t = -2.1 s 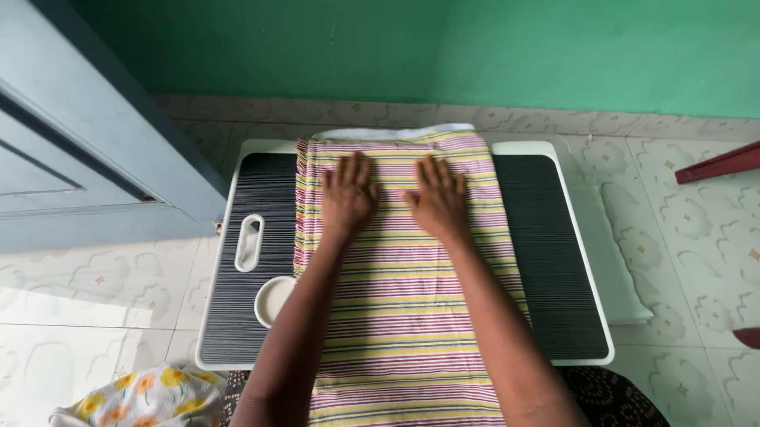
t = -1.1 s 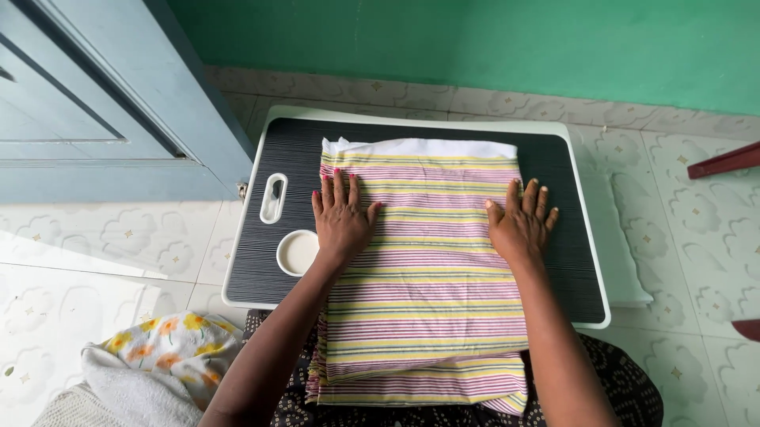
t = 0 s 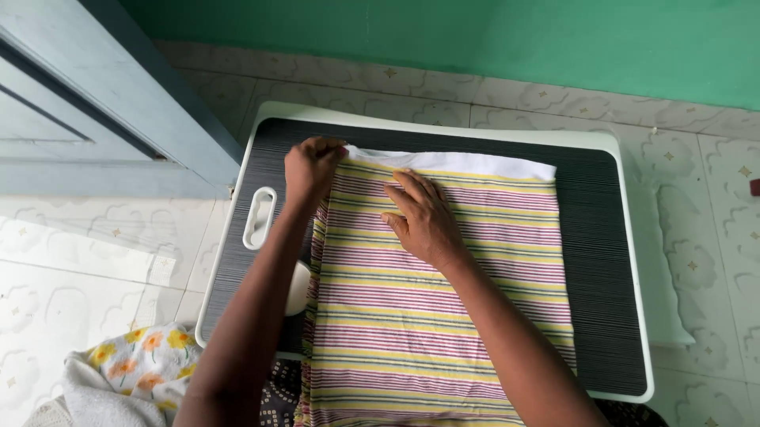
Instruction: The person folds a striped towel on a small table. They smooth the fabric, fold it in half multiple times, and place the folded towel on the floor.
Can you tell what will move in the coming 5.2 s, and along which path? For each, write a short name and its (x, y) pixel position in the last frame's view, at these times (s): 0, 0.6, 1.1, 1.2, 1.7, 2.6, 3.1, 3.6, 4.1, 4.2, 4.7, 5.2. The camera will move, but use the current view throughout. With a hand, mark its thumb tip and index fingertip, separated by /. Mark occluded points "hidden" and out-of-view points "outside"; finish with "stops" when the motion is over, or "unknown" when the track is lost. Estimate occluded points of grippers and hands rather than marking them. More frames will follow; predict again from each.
pink and yellow striped towel: (433, 291) (436, 284) (438, 286) (437, 287) (438, 285) (439, 315) (435, 286) (435, 286) (430, 299) (426, 301) (422, 311) (430, 252)
left hand: (342, 149)/(342, 141) (337, 134)/(343, 113) (336, 139)/(340, 121) (341, 146)/(345, 126) (429, 184)/(435, 155) (490, 313)/(517, 262) (443, 208)/(441, 169) (408, 173)/(405, 141) (388, 176)/(386, 147) (384, 187)/(376, 155) (341, 271)/(347, 251) (347, 169)/(363, 148)
right hand: (384, 211)/(389, 183) (385, 212)/(391, 184) (386, 214)/(391, 186) (386, 213)/(389, 185) (434, 193)/(428, 174) (569, 153)/(568, 137) (430, 188)/(426, 160) (481, 169)/(513, 140) (528, 195)/(565, 166) (528, 208)/(558, 180) (526, 318)/(518, 293) (522, 205)/(508, 185)

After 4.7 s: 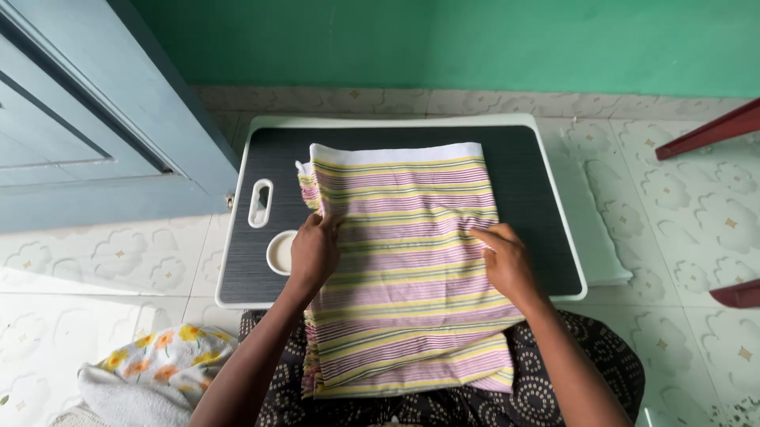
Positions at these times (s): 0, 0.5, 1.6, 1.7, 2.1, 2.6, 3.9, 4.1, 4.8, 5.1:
pink and yellow striped towel: (406, 267) (409, 222) (415, 198) stops
left hand: (337, 227)/(341, 212) (335, 156)/(346, 139) (403, 152)/(397, 129) (405, 156)/(399, 130) (397, 161)/(391, 136) (401, 222)/(384, 191) (403, 127)/(389, 105) (404, 126)/(391, 104) (385, 182)/(377, 156) (362, 185)/(351, 160)
right hand: (486, 247)/(477, 228) (473, 171)/(461, 158) (419, 131)/(415, 113) (412, 139)/(415, 118) (440, 153)/(458, 130) (451, 205)/(467, 181) (437, 128)/(448, 109) (439, 127)/(452, 106) (444, 179)/(466, 156) (476, 188)/(502, 167)

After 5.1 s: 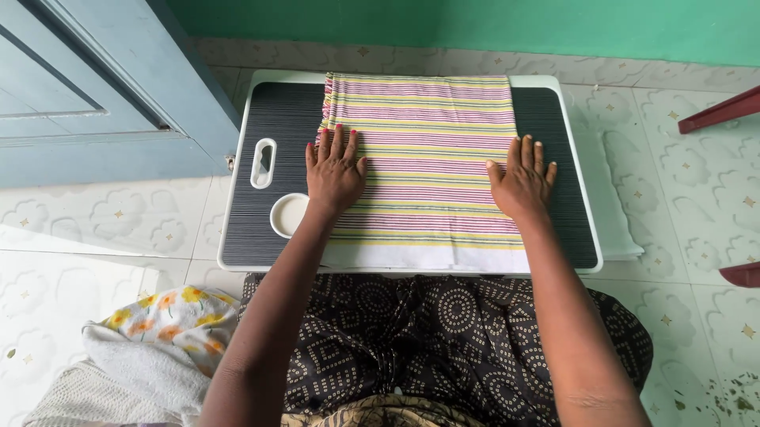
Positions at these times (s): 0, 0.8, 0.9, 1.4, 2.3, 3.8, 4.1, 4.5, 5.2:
pink and yellow striped towel: (422, 166) (422, 166) (422, 166) (425, 158) (426, 203) (415, 195) (419, 132) (406, 150) (411, 170)
left hand: (365, 158)/(353, 130) (366, 256)/(354, 209) (353, 268)/(345, 221) (318, 270)/(321, 244) (274, 357)/(279, 341) (337, 266)/(343, 232) (309, 147)/(285, 94) (334, 201)/(303, 154) (335, 226)/(332, 191)
right hand: (490, 161)/(518, 138) (480, 235)/(494, 193) (484, 262)/(494, 212) (531, 271)/(533, 245) (592, 367)/(579, 361) (537, 255)/(522, 232) (552, 109)/(553, 73) (506, 178)/(516, 147) (507, 224)/(499, 202)

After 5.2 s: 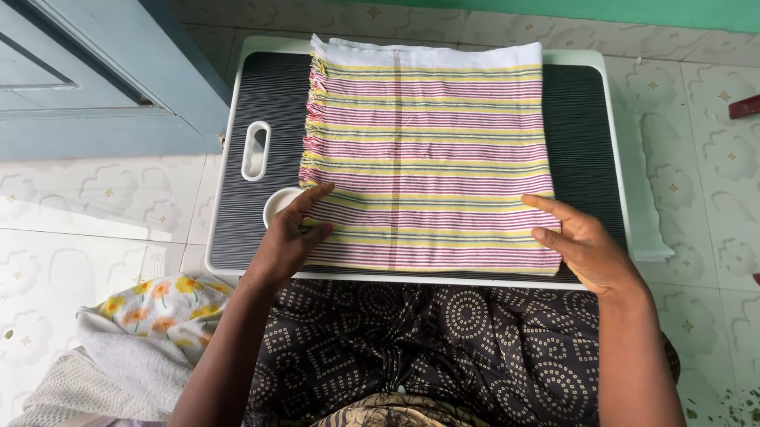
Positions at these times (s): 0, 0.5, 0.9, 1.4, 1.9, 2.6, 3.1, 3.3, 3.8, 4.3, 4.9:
pink and yellow striped towel: (427, 160) (431, 146) (426, 154) (426, 193) (429, 197) (433, 192) (433, 192) (433, 192) (432, 193) (436, 189) (438, 188)
left hand: (336, 227)/(334, 184) (345, 166)/(342, 118) (342, 150)/(338, 114) (340, 182)/(341, 145) (348, 117)/(343, 93) (425, 132)/(421, 96) (382, 100)/(371, 69) (381, 97)/(370, 68) (382, 94)/(370, 83) (383, 88)/(371, 81) (384, 97)/(375, 80)
right hand: (535, 231)/(526, 202) (531, 163)/(531, 132) (531, 140)/(521, 122) (543, 194)/(534, 167) (548, 131)/(548, 112) (441, 139)/(466, 104) (495, 115)/(527, 88) (504, 111)/(528, 86) (506, 113)/(521, 107) (511, 107)/(525, 107) (514, 111)/(524, 108)

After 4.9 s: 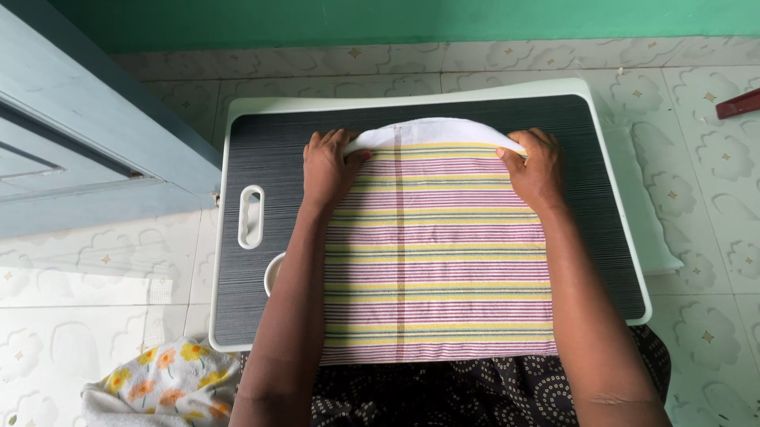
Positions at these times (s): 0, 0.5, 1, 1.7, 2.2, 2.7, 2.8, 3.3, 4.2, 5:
pink and yellow striped towel: (433, 237) (432, 239) (430, 236) (434, 230) (429, 240) (427, 253) (426, 258) (425, 267) (421, 239) (432, 282)
left hand: (368, 154)/(357, 139) (361, 160)/(357, 141) (359, 154)/(352, 139) (413, 171)/(401, 133) (400, 164)/(378, 130) (395, 188)/(371, 152) (397, 198)/(372, 158) (304, 385)/(281, 363) (289, 218)/(316, 237) (279, 358)/(281, 333)
right hand: (499, 153)/(508, 147) (504, 156)/(508, 147) (506, 153)/(510, 145) (462, 166)/(481, 130) (463, 164)/(495, 130) (461, 184)/(492, 146) (460, 192)/(489, 154) (554, 353)/(566, 324) (560, 196)/(536, 218) (648, 349)/(625, 339)

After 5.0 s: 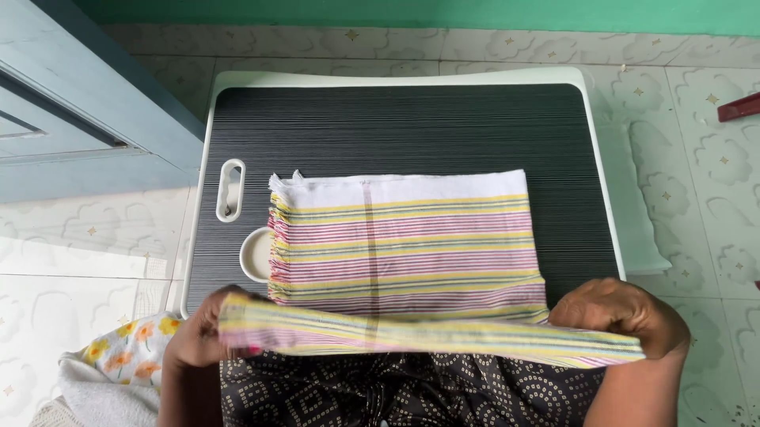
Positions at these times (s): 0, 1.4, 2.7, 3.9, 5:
pink and yellow striped towel: (410, 273) (415, 236) (409, 272) (413, 193) (413, 193)
left hand: (250, 342)/(254, 317) (335, 225)/(331, 197) (328, 240)/(320, 211) (404, 200)/(392, 162) (411, 189)/(392, 139)
right hand: (620, 348)/(598, 337) (536, 214)/(543, 194) (492, 248)/(502, 222) (406, 191)/(424, 148) (451, 171)/(482, 132)

